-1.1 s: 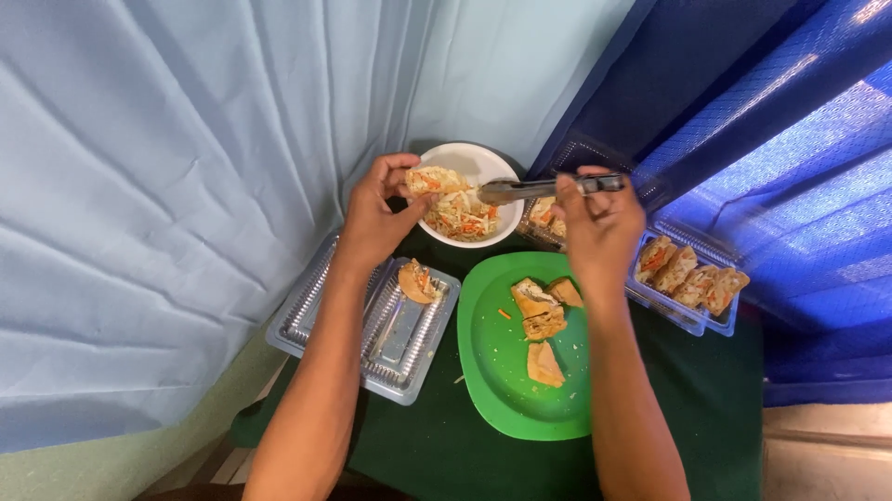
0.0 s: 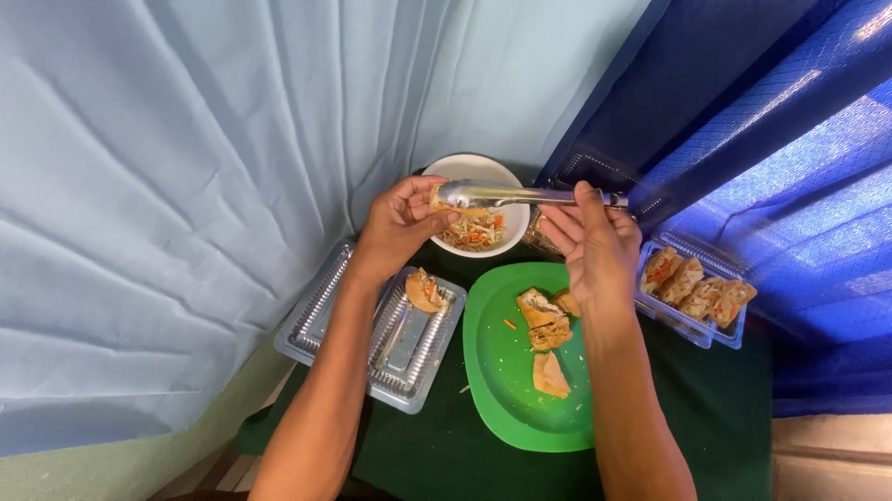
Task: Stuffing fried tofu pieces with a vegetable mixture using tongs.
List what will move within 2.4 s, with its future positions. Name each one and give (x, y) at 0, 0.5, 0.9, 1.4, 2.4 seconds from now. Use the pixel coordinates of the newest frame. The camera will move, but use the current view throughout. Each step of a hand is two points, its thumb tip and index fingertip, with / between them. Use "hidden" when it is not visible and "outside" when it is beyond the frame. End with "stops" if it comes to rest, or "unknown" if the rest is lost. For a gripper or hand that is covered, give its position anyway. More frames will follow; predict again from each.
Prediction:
metal tongs: (531, 196) (558, 189) (580, 185) (512, 185) (545, 216)
stuffed fried tofu piece: (450, 200) (453, 198) (440, 187) stops
left hand: (458, 218)/(449, 182) (455, 217)/(445, 181) (446, 211)/(433, 176) (444, 211)/(430, 176) (444, 204)/(428, 171)
right hand: (585, 186)/(576, 200) (613, 179)/(609, 198) (619, 179)/(613, 189) (563, 189)/(580, 190) (561, 209)/(577, 198)

